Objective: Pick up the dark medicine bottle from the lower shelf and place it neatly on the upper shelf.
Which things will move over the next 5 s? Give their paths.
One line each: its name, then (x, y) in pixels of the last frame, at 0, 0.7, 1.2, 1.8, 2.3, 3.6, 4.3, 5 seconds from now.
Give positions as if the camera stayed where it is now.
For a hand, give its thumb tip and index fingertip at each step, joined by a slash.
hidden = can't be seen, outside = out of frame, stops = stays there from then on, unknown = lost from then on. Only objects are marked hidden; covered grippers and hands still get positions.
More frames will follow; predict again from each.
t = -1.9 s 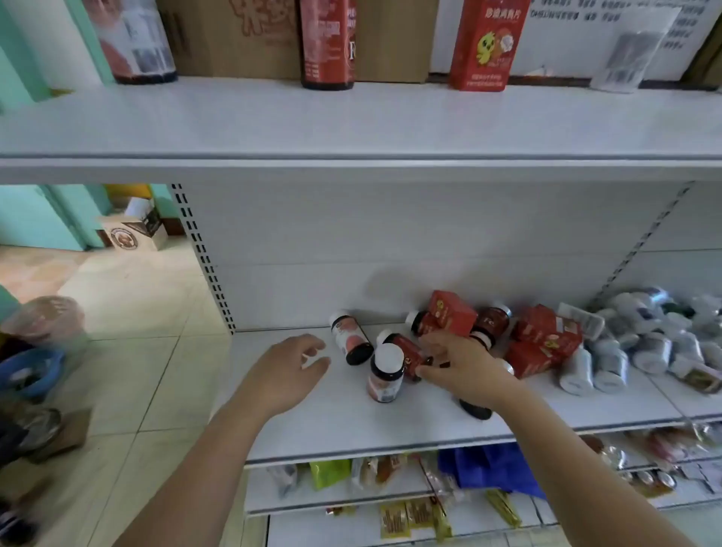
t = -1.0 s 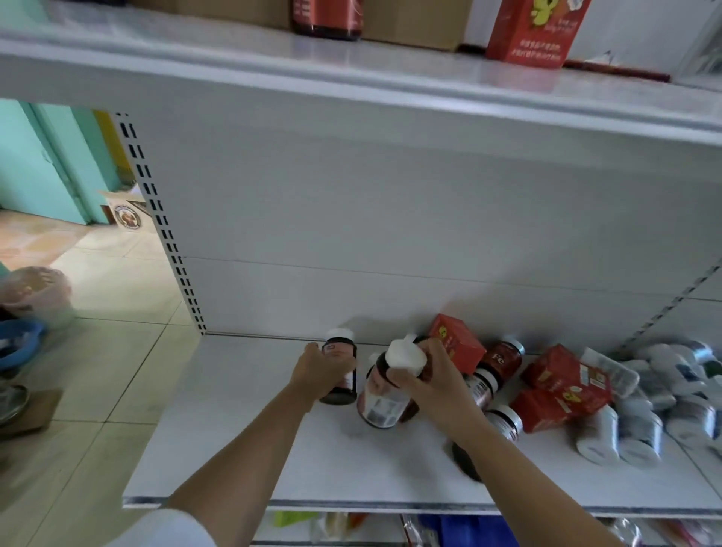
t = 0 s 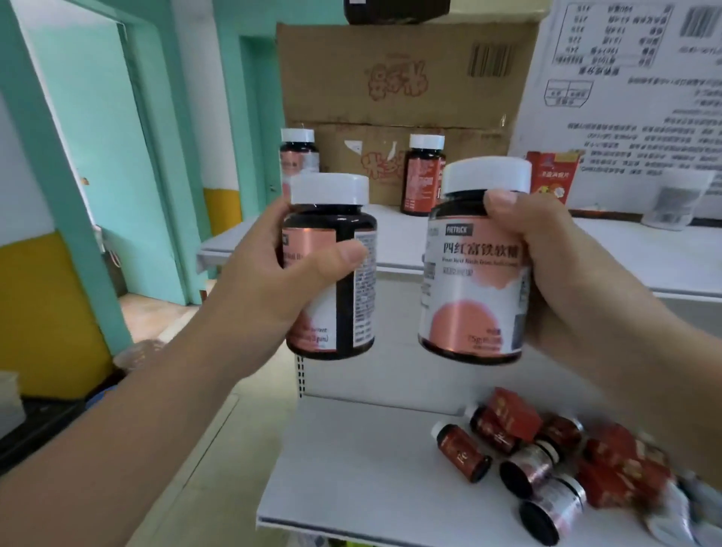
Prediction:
dark bottle with pink label: (329, 266) (294, 172) (298, 177) (286, 176) (288, 174) (277, 161) stops
dark bottle with pink label: (477, 262) (354, 175) (343, 172) (340, 171) (337, 167) (344, 157) stops
dark bottle with red Fe label: (461, 451) (461, 451) (461, 451) (461, 451) (461, 451) (461, 451) (465, 451) (575, 406)
dark bottle with pink label: (553, 509) (553, 509) (553, 509) (553, 509) (553, 509) (553, 509) (551, 505) outside
left hand: (360, 260)/(348, 212) (313, 157)/(301, 140) (308, 165)/(278, 141) (298, 176)/(286, 164) (307, 171)/(291, 167) (511, 496)/(501, 463) (482, 436)/(459, 446) (633, 398)/(596, 379)
right hand: (484, 214)/(452, 221) (337, 160)/(349, 141) (331, 179)/(355, 149) (333, 175)/(353, 148) (334, 188)/(347, 174) outside/(689, 512) (539, 479)/(565, 495) outside

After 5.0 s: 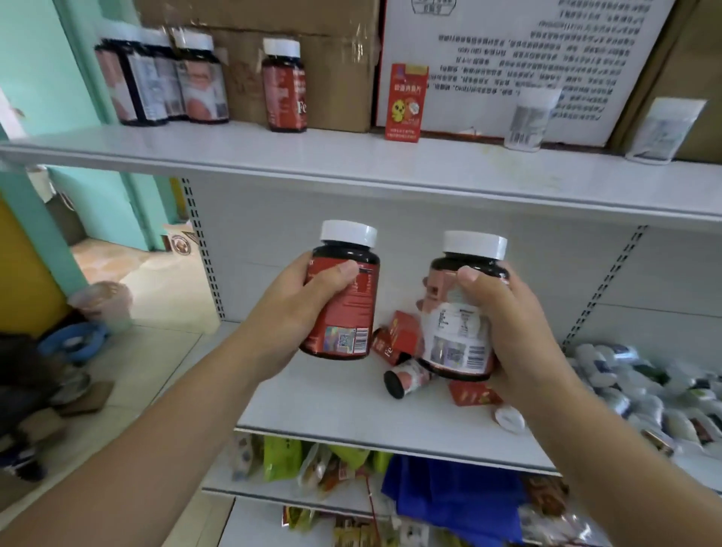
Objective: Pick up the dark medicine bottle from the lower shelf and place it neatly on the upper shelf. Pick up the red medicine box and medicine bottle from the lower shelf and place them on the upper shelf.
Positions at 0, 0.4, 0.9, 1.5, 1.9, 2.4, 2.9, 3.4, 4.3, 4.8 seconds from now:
dark bottle with red Fe label: (342, 291) (194, 99) (99, 74) (87, 80) (96, 82) (190, 74) (321, 69) (328, 93) stops
dark bottle with pink label: (464, 306) (402, 98) (232, 87) (177, 82) (179, 80) (173, 67) stops
left hand: (355, 273)/(353, 265) (209, 71)/(233, 75) (100, 44)/(112, 39) (82, 50)/(91, 44) (102, 58)/(95, 48) (197, 60)/(206, 48) (339, 55)/(325, 30) (345, 77)/(339, 49) (295, 106)/(299, 88) (294, 189)/(303, 167)
right hand: (454, 278)/(449, 258) (396, 72)/(382, 53) (207, 62)/(226, 44) (165, 100)/(192, 60) (165, 106)/(199, 69) (255, 138)/(261, 114) (343, 140)/(340, 138) (343, 149)/(341, 138) (373, 138)/(369, 128) (502, 221)/(477, 186)

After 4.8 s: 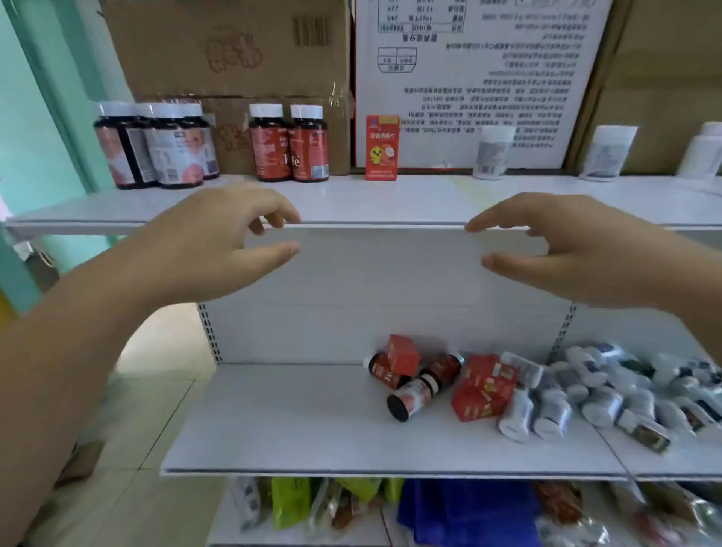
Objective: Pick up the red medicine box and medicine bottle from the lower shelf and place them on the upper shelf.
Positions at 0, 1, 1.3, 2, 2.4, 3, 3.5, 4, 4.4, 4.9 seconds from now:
dark bottle with pink label: (413, 396) (420, 396) (417, 398) (369, 342) (355, 223) (385, 119) (378, 146) (373, 149) (372, 152) (315, 137)
red medicine box with yellow chick: (403, 354) (405, 357) (404, 352) (467, 332) (502, 230) (458, 132) (425, 152) (416, 151) stops
left hand: (297, 242)/(302, 222) (421, 407)/(403, 399) (419, 400)/(401, 403) (385, 337)/(388, 337) (375, 212)/(387, 207) (410, 114)/(411, 106) (401, 137)/(400, 120) (389, 148)/(390, 125) (376, 146)/(381, 126) (327, 127)/(329, 118)
right hand: (482, 255)/(456, 225) (436, 362)/(402, 339) (413, 363)/(401, 335) (471, 311)/(444, 318) (502, 200)/(463, 200) (441, 130)/(431, 120) (419, 157)/(423, 131) (415, 156)/(418, 131) (416, 152)/(431, 118) (360, 190)/(353, 171)

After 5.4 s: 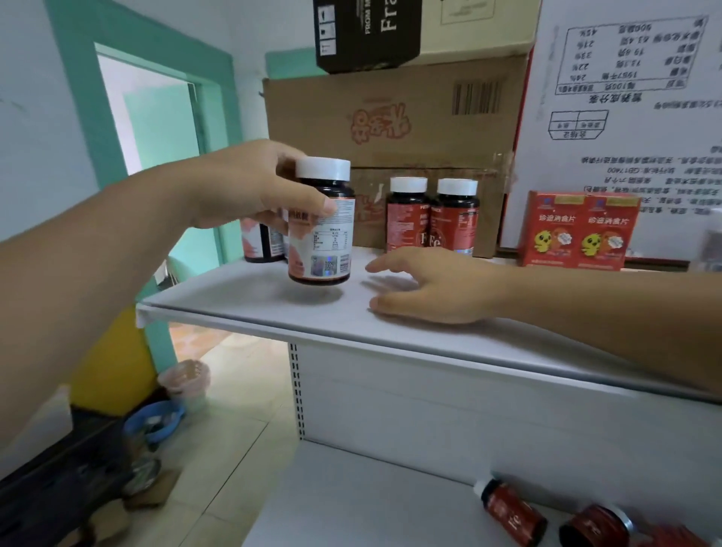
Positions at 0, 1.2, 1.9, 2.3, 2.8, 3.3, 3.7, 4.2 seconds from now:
dark bottle with pink label: (320, 221) (232, 228) (232, 222) stops
dark bottle with red Fe label: (511, 512) (511, 512) (511, 512) (511, 512) (511, 512) (507, 511) (502, 520) (565, 506)
left hand: (334, 211)/(339, 198) (231, 222)/(242, 193) (200, 286)/(225, 264) (462, 388)/(453, 345) outside (509, 538)/(520, 502) outside/(508, 505) (640, 520)/(641, 531)
right hand: (367, 297)/(364, 262) (283, 292)/(276, 277) (364, 299)/(355, 273) outside/(693, 384) outside outside outside outside

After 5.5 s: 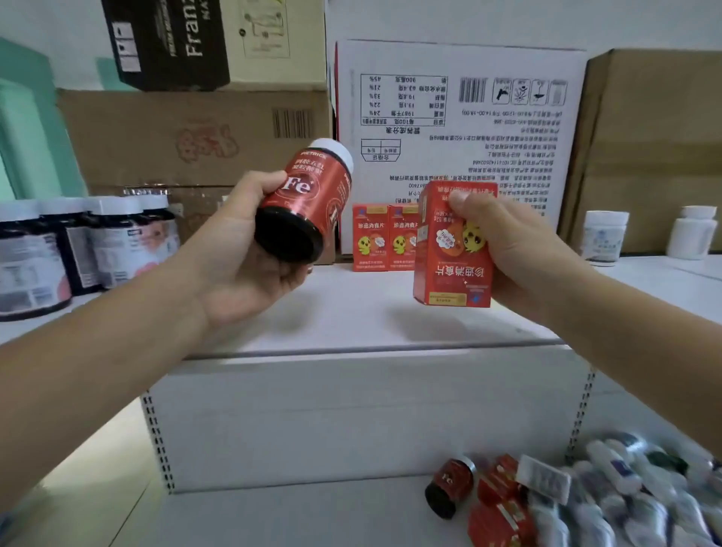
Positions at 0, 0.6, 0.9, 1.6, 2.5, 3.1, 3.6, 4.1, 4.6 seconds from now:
dark bottle with red Fe label: (305, 201) (355, 239) (350, 245) (350, 244) (239, 241) (225, 243) (225, 242) (230, 228) (230, 228)
red medicine box with yellow chick: (456, 244) (418, 247) (415, 247) (412, 241) stops
left hand: (299, 178)/(324, 206) (372, 258)/(364, 223) (366, 268)/(359, 226) (365, 250)/(354, 220) (252, 249)/(261, 216) (236, 245)/(225, 218) (247, 274)/(237, 256) (301, 322)/(295, 296) (535, 478)/(506, 434)
right hand: (441, 199)/(433, 212) (417, 238)/(423, 212) (412, 260)/(426, 214) (409, 251)/(432, 224) (319, 298)/(311, 279) (320, 300)/(309, 281) (318, 297)/(307, 279) (435, 304)/(408, 285) outside

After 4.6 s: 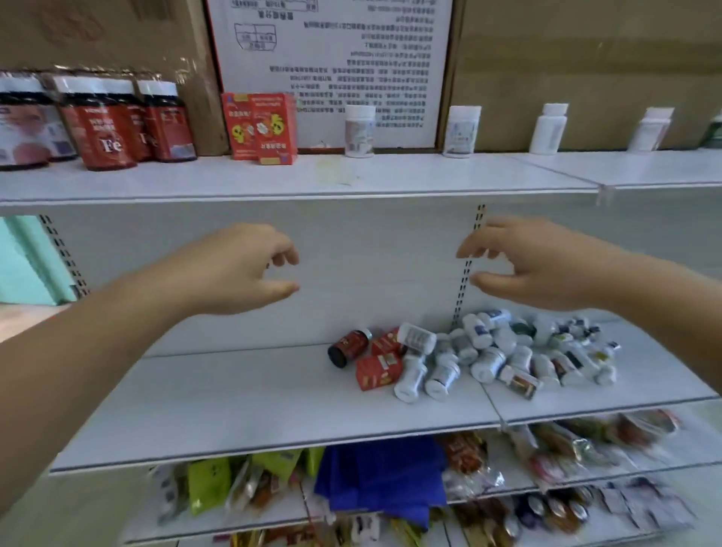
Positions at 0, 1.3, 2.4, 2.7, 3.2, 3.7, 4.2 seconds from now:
dark bottle with red Fe label: (350, 346) (338, 326) (203, 119) (171, 131) (177, 135) (177, 134) (165, 133)
red medicine box with yellow chick: (379, 370) (388, 336) (322, 119) (235, 134) (225, 131) (232, 128) (221, 124)
left hand: (301, 284)/(298, 263) (347, 318)/(349, 322) (227, 109)/(226, 91) (190, 116)/(187, 106) (182, 128)/(187, 104) (184, 124)/(170, 79) (169, 120)/(161, 79)
right hand: (467, 276)/(452, 255) (374, 331)/(384, 318) (311, 108)/(315, 83) (233, 133)/(241, 92) (225, 139)/(231, 94) (231, 138)/(238, 94) (208, 158)/(203, 144)

